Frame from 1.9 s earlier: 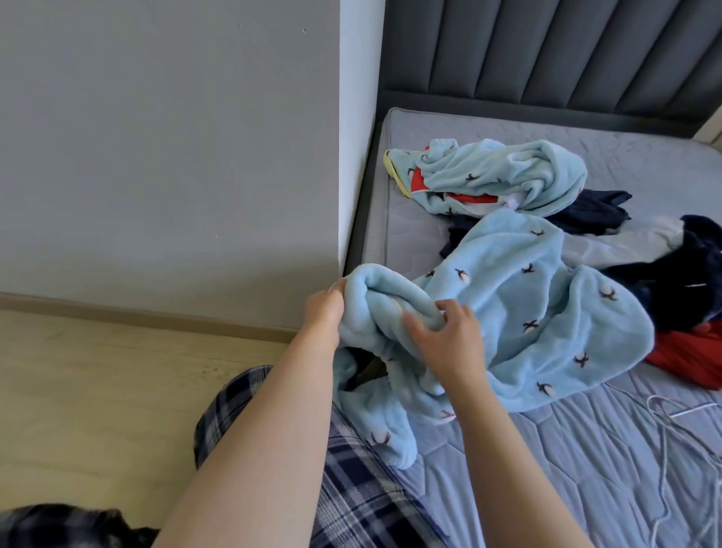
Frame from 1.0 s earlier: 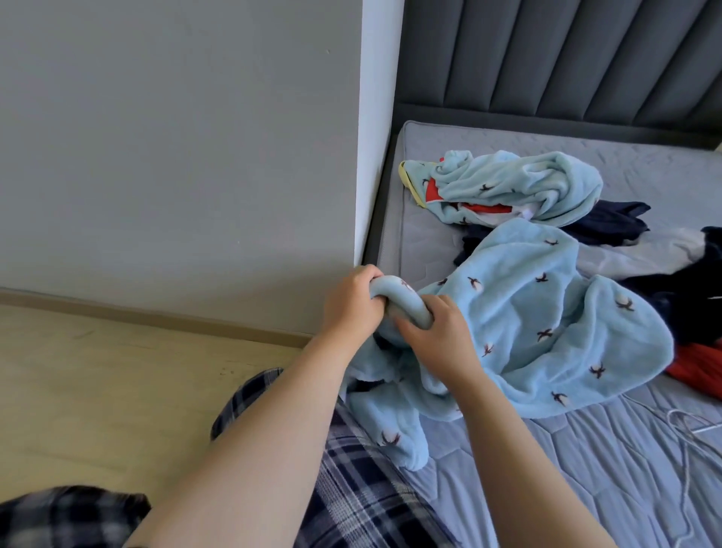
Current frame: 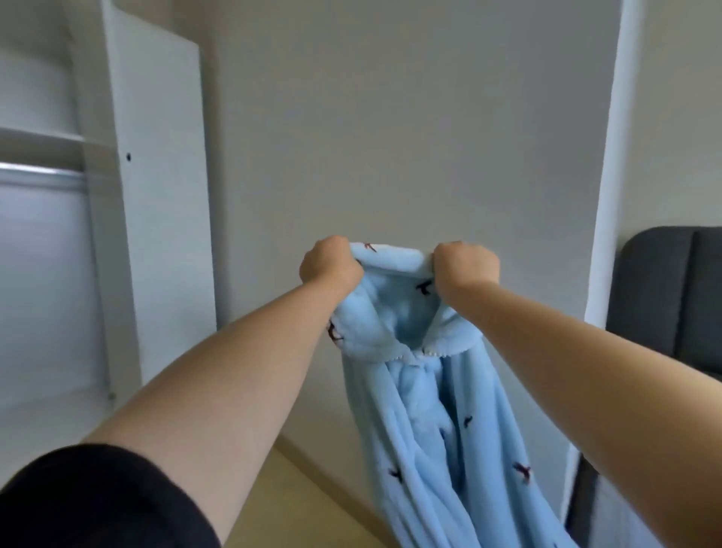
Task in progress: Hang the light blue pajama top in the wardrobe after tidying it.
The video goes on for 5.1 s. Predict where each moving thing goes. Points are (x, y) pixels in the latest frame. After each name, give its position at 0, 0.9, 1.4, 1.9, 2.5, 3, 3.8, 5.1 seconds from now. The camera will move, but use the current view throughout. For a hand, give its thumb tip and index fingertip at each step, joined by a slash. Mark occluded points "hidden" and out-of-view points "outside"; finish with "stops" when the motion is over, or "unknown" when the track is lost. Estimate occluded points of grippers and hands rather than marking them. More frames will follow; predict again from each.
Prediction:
light blue fleece pajama top: (434, 412) (331, 363) (382, 524) outside outside outside outside outside
left hand: (340, 263)/(345, 258) (278, 211)/(273, 212) unknown
right hand: (442, 273)/(445, 267) (425, 190)/(411, 186) unknown

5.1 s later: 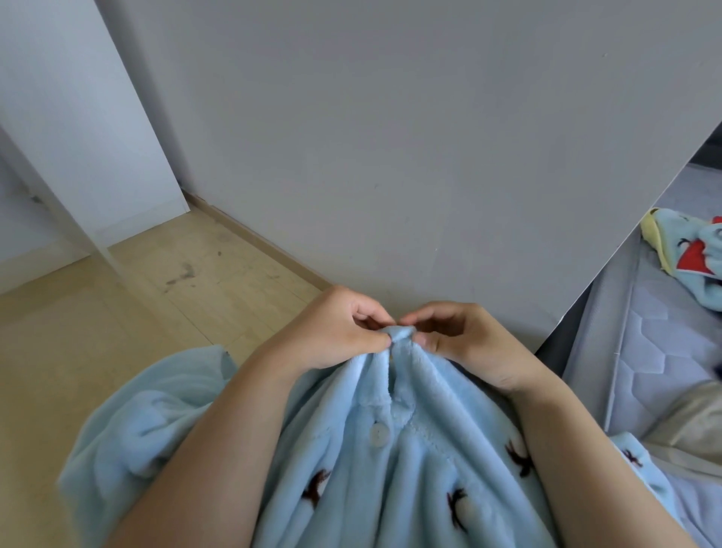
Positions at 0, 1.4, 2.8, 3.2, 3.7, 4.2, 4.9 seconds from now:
light blue fleece pajama top: (400, 458) (396, 464) (388, 461) (389, 464) (388, 467) (387, 463) (388, 469)
left hand: (388, 343)/(410, 333) (397, 348)/(409, 343) (390, 328)/(396, 332) (402, 333)/(396, 346) (388, 329)/(388, 335) (386, 318)/(388, 329) (354, 299)/(359, 310)
right hand: (408, 336)/(400, 325) (410, 347)/(430, 363) (391, 342)/(396, 338) (396, 348)/(402, 351) (393, 343)/(404, 343) (397, 341)/(403, 349) (478, 301)/(455, 302)

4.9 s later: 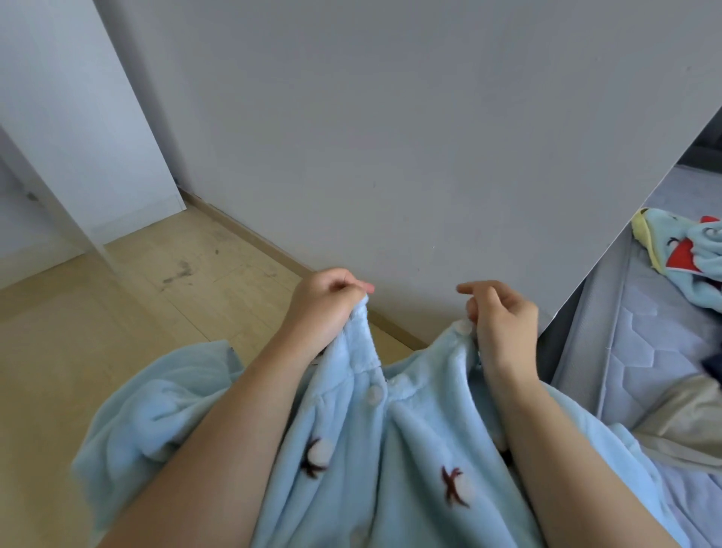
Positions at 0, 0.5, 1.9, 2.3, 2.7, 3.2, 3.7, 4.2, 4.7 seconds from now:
light blue fleece pajama top: (389, 458) (384, 476) (454, 234) (467, 57) (461, 169) (671, 235) (608, 464) (603, 431) (614, 443)
left hand: (355, 294)/(360, 304) (355, 378)/(338, 365) outside outside outside outside (665, 410)/(665, 403) outside outside
right hand: (476, 295)/(454, 297) (404, 387)/(423, 371) outside unknown

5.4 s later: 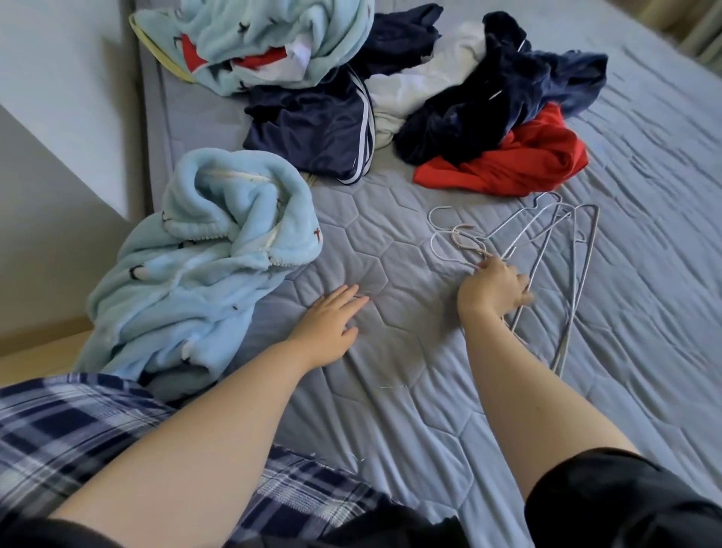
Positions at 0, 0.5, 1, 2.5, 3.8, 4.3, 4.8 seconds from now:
light blue fleece pajama top: (203, 271) (203, 271) (175, 272) (200, 282) (154, 291) (166, 303) (184, 300)
white wire hanger: (525, 260) (480, 240) (320, 178) (220, 180) (159, 165) (99, 188) (119, 200)
left hand: (354, 321)/(368, 290) (326, 300)/(344, 289) (220, 238)/(217, 227) (58, 238)/(92, 246) (101, 198)/(99, 211) (77, 205)/(86, 200) (78, 225)/(79, 211)
right hand: (488, 280)/(484, 267) (444, 229)/(435, 211) (308, 123)/(308, 147) (228, 109)/(231, 147) (83, 60)/(126, 121) (56, 152)/(88, 167) (226, 223)/(239, 222)

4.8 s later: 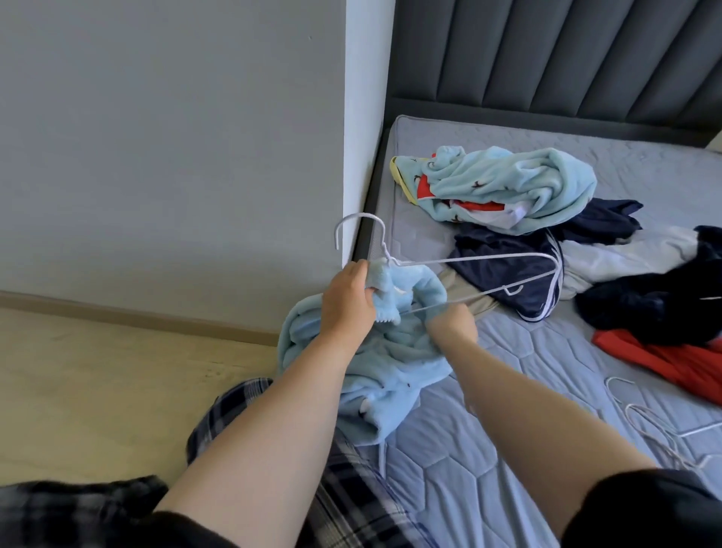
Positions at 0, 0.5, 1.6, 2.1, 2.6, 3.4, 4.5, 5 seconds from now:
light blue fleece pajama top: (372, 362) (342, 330) (130, 372) (131, 379) (46, 378) outside (30, 341) (49, 339)
white wire hanger: (400, 282) (284, 235) outside outside outside outside outside outside
left hand: (361, 287)/(365, 278) (232, 245)/(246, 219) outside outside outside unknown
right hand: (432, 317)/(438, 319) (438, 240)/(459, 208) (260, 173)/(254, 172) (260, 208)/(255, 217) outside outside (27, 93)/(7, 42) (113, 55)/(93, 26)

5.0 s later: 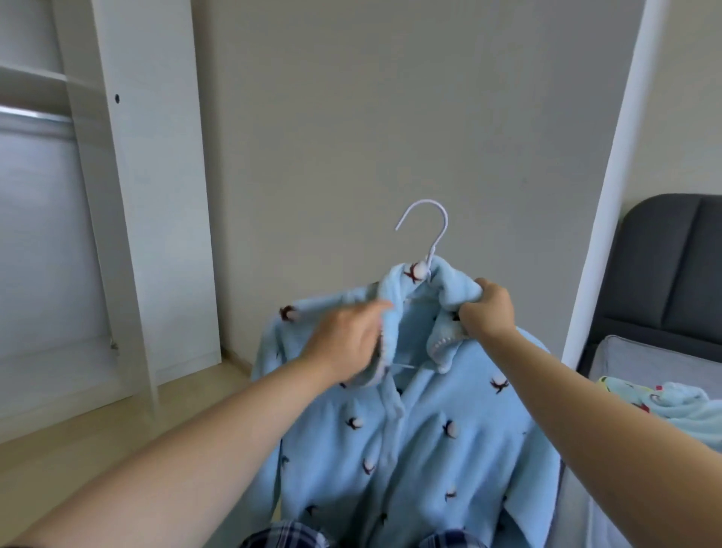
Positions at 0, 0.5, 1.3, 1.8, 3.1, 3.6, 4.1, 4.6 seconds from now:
light blue fleece pajama top: (400, 429) (395, 454) (372, 439) (366, 438) (429, 397) outside outside outside
white wire hanger: (426, 277) (423, 301) (394, 278) (416, 279) (439, 189) (397, 419) (407, 507) (407, 507)
left hand: (374, 313)/(384, 302) (366, 338)/(367, 344) (356, 320)/(330, 319) (361, 316)/(340, 324) (402, 179)/(364, 197) (384, 423)/(360, 430) (394, 421)/(367, 467) (376, 468)/(377, 476)
right hand: (465, 312)/(462, 301) (440, 297)/(430, 318) (409, 377)/(422, 378) (424, 329)/(426, 331) (511, 198)/(520, 209) (435, 438)/(441, 445) (414, 449)/(422, 477) (410, 499)/(407, 498)

